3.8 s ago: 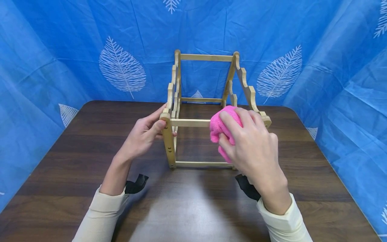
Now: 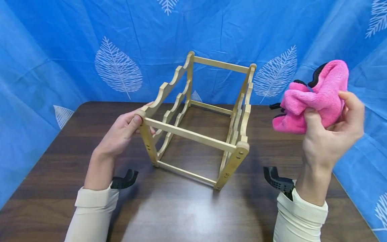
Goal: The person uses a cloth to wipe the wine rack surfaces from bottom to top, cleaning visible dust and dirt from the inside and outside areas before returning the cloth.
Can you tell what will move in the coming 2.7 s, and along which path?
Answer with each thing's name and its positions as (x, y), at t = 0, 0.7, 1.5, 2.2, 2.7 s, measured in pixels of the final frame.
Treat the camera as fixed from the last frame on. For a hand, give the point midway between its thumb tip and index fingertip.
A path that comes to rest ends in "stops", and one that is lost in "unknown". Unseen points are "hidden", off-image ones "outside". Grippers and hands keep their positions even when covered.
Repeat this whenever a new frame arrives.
wooden wine rack: (198, 119) (192, 116) (196, 118) (207, 116) (214, 120)
pink cleaning cloth: (314, 97) (295, 98) (295, 101) (304, 100) (320, 101)
left hand: (151, 112) (143, 105) (210, 149) (203, 155) (193, 148)
right hand: (323, 100) (303, 96) (302, 97) (312, 96) (327, 98)

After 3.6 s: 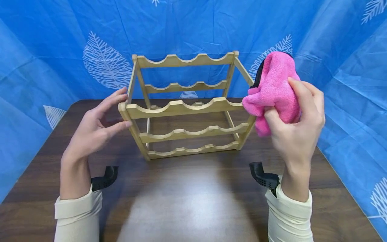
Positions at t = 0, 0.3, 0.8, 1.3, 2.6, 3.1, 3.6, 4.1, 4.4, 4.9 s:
pink cleaning cloth: (274, 93) (268, 92) (246, 100) (239, 104) (223, 108) (206, 109) (184, 116) (171, 118) (148, 136) (157, 126)
left hand: (131, 110) (129, 98) (129, 98) stops
right hand: (282, 91) (276, 92) (252, 97) (243, 103) (228, 106) (205, 115) (188, 122) (169, 127) (150, 141) (157, 133)

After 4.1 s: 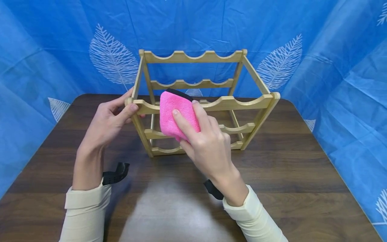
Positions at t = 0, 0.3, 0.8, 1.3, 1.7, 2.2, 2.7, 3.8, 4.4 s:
pink cleaning cloth: (178, 116) (154, 134) (163, 124) (177, 122) (197, 118) (224, 116) (253, 113) (158, 140) (174, 133)
right hand: (176, 125) (155, 139) (163, 130) (178, 126) (200, 123) (229, 120) (257, 116) (164, 140) (181, 136)

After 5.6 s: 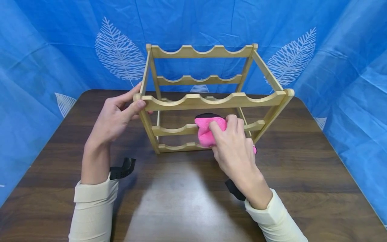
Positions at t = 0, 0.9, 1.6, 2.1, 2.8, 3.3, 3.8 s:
pink cleaning cloth: (212, 130) (242, 125) (245, 121) (227, 123) (221, 134) (218, 162) (216, 167)
right hand: (217, 136) (245, 131) (249, 125) (230, 130) (226, 141) (227, 165) (218, 166)

